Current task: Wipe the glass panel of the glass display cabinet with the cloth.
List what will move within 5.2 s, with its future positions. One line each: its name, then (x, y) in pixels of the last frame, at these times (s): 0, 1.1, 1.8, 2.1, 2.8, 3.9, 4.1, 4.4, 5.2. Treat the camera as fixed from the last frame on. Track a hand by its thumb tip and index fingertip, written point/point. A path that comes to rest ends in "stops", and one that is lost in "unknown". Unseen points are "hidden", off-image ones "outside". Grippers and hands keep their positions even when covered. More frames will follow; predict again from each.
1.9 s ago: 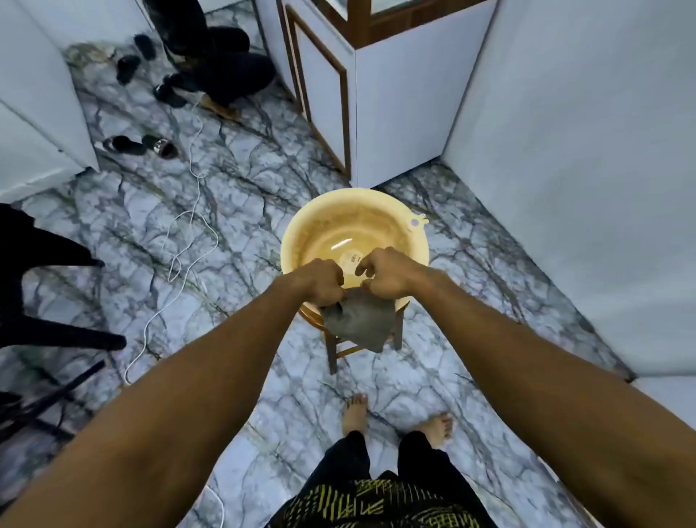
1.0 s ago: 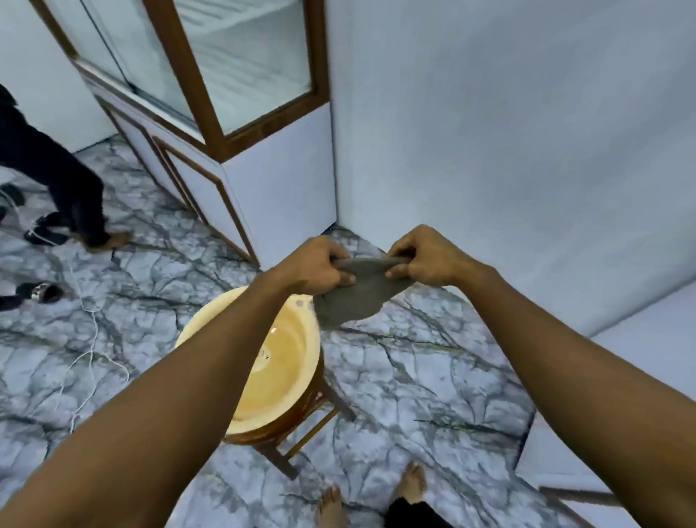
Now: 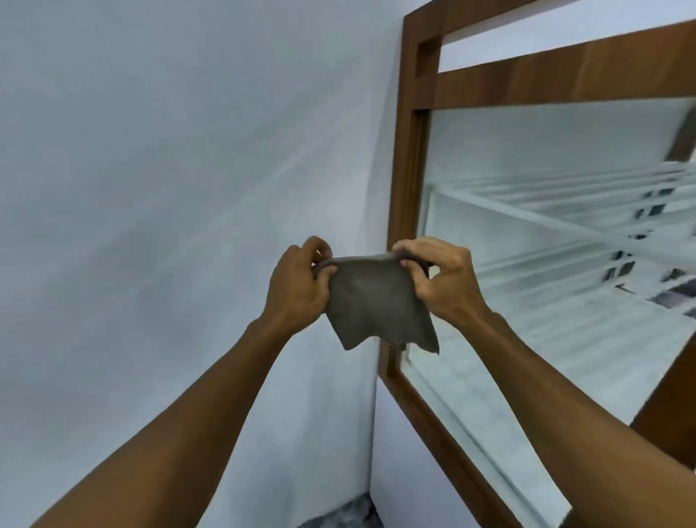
grey cloth: (376, 299) (447, 169) (455, 163) (445, 165) (459, 166) (505, 174) (516, 178) (537, 179) (628, 197)
left hand: (328, 264)/(330, 263) (465, 167)/(458, 129) (489, 157)/(474, 118) (472, 158)/(446, 118) (494, 163)/(466, 116) (551, 168)/(516, 108) (557, 180)/(553, 125) (609, 173)/(592, 113) outside/(682, 113)
right hand: (409, 257)/(398, 243) (488, 155)/(494, 129) (505, 175)/(527, 130) (505, 179)/(525, 133) (521, 193)/(540, 138) (591, 194)/(629, 132) (657, 205)/(688, 141) outside outside

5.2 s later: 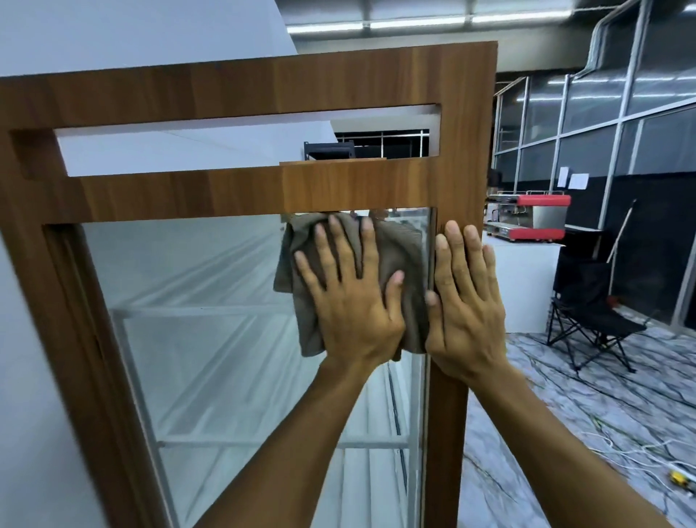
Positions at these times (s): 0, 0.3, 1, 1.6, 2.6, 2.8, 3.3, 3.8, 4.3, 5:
grey cloth: (355, 281) (364, 278) (374, 277) (379, 283) (370, 281) (369, 277) (363, 279) (359, 319) (358, 324) (309, 350)
left hand: (395, 266)/(357, 218) (417, 266)/(388, 218) (423, 267)/(402, 218) (426, 281)/(431, 237) (426, 275)/(414, 231) (421, 262)/(407, 219) (415, 270)/(399, 225) (408, 310)/(390, 270) (409, 318)/(391, 276) (353, 343)/(337, 301)
right hand: (436, 283)/(452, 233) (443, 284)/(455, 235) (447, 285)/(456, 239) (447, 287)/(458, 239) (449, 285)/(455, 241) (447, 285)/(455, 240) (441, 310)/(454, 265) (436, 361)/(445, 319) (435, 361)/(445, 320) (380, 367)/(388, 316)

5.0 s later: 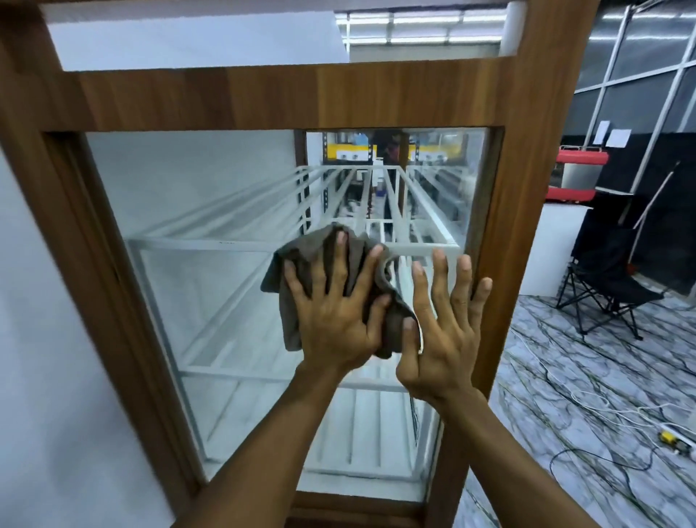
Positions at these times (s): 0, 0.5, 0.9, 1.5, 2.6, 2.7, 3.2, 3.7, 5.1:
grey cloth: (337, 290) (265, 275) (222, 264) (193, 319) (287, 310) (242, 300) (263, 305) (274, 320) (400, 393)
left hand: (384, 285)/(370, 239) (310, 268)/(288, 221) (266, 253)/(238, 208) (229, 301)/(192, 266) (331, 307)/(320, 266) (282, 288)/(252, 250) (300, 295)/(271, 258) (314, 311)/(290, 274) (438, 391)/(438, 352)
right hand: (413, 311)/(427, 258) (353, 281)/(365, 240) (337, 276)/(351, 238) (307, 297)/(323, 260) (380, 332)/(392, 300) (389, 335)/(398, 303) (391, 337)/(402, 306) (392, 340)/(402, 307) (470, 350)/(485, 317)

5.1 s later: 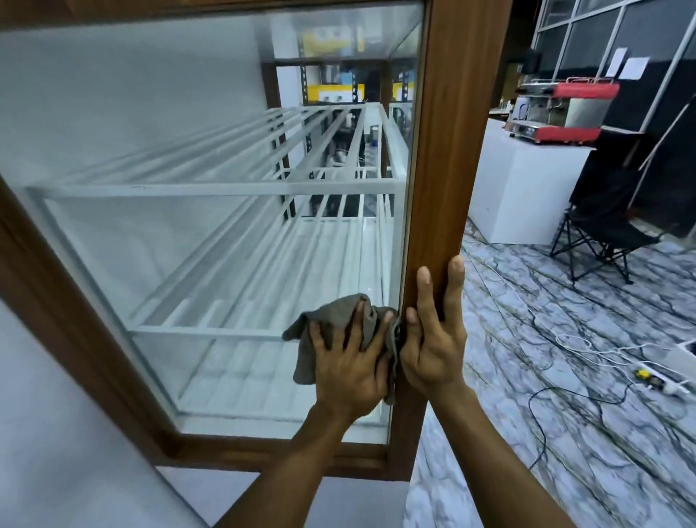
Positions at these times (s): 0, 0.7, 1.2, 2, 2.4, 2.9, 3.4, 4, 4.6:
grey cloth: (346, 345) (338, 314) (338, 302) (334, 344) (344, 415) (343, 426) (337, 429) (284, 437) (285, 410)
left hand: (389, 342)/(386, 302) (387, 319)/(385, 275) (395, 311)/(379, 261) (379, 354)/(370, 317) (380, 424)/(381, 398) (380, 436)/(381, 413) (372, 438)/(369, 414) (317, 435)/(298, 414) (320, 410)/(295, 387)
right hand: (416, 298)/(429, 260) (416, 306)/(429, 267) (414, 317)/(427, 280) (401, 382)/(413, 360) (395, 421)/(405, 404) (395, 422)/(405, 405) (393, 432)/(406, 415) (368, 441)/(389, 427) (334, 427)/(339, 406)

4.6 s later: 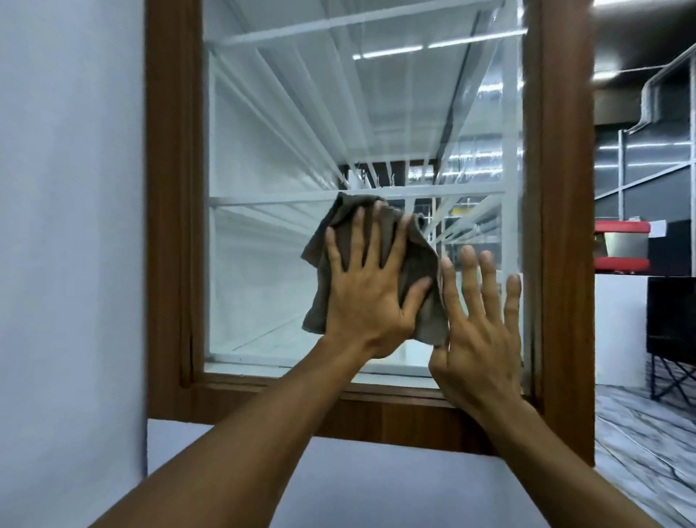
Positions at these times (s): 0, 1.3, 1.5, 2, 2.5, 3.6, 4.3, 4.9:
grey cloth: (373, 270) (340, 234) (383, 221) (371, 162) (337, 187) (333, 177) (277, 181) (295, 211)
left hand: (422, 273)/(396, 212) (392, 231)/(372, 173) (436, 227)/(426, 167) (423, 165)/(406, 103) (388, 193)/(372, 131) (386, 184)/(371, 121) (324, 167)/(292, 117) (345, 199)/(314, 145)
right hand: (441, 313)/(452, 256) (459, 249)/(469, 198) (451, 244)/(462, 186) (448, 241)/(460, 189) (421, 206)/(432, 151) (406, 190)/(421, 132) (420, 193)/(423, 136) (414, 233)/(423, 176)

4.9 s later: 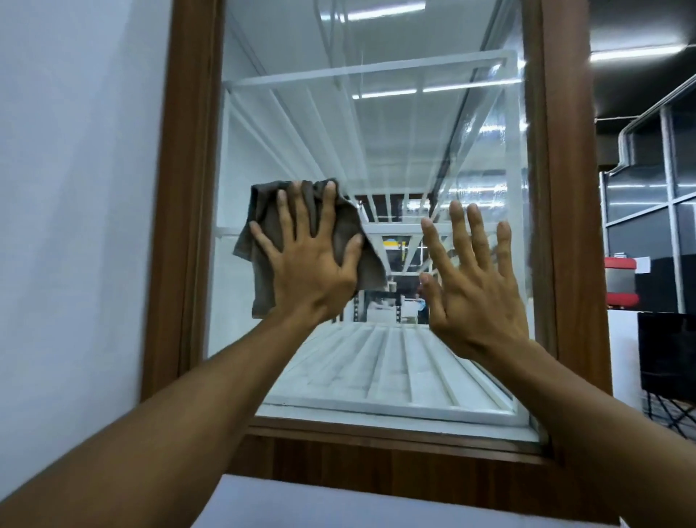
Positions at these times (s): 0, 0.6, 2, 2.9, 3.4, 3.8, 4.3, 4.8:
grey cloth: (306, 245) (353, 295) (347, 158) (390, 151) (395, 183) (420, 204) (455, 240) (433, 299)
left hand: (356, 235)/(327, 182) (404, 302)/(393, 241) (401, 164)/(395, 104) (447, 154)/(434, 95) (452, 189)/(436, 130) (483, 204)/(460, 145) (515, 250)/(498, 188) (494, 314)/(478, 249)
right hand: (425, 270)/(434, 215) (427, 272)/(434, 218) (444, 118)/(448, 62) (461, 167)/(459, 109) (491, 191)/(499, 126) (530, 216)/(550, 149) (551, 279)/(563, 221) (553, 312)/(567, 254)

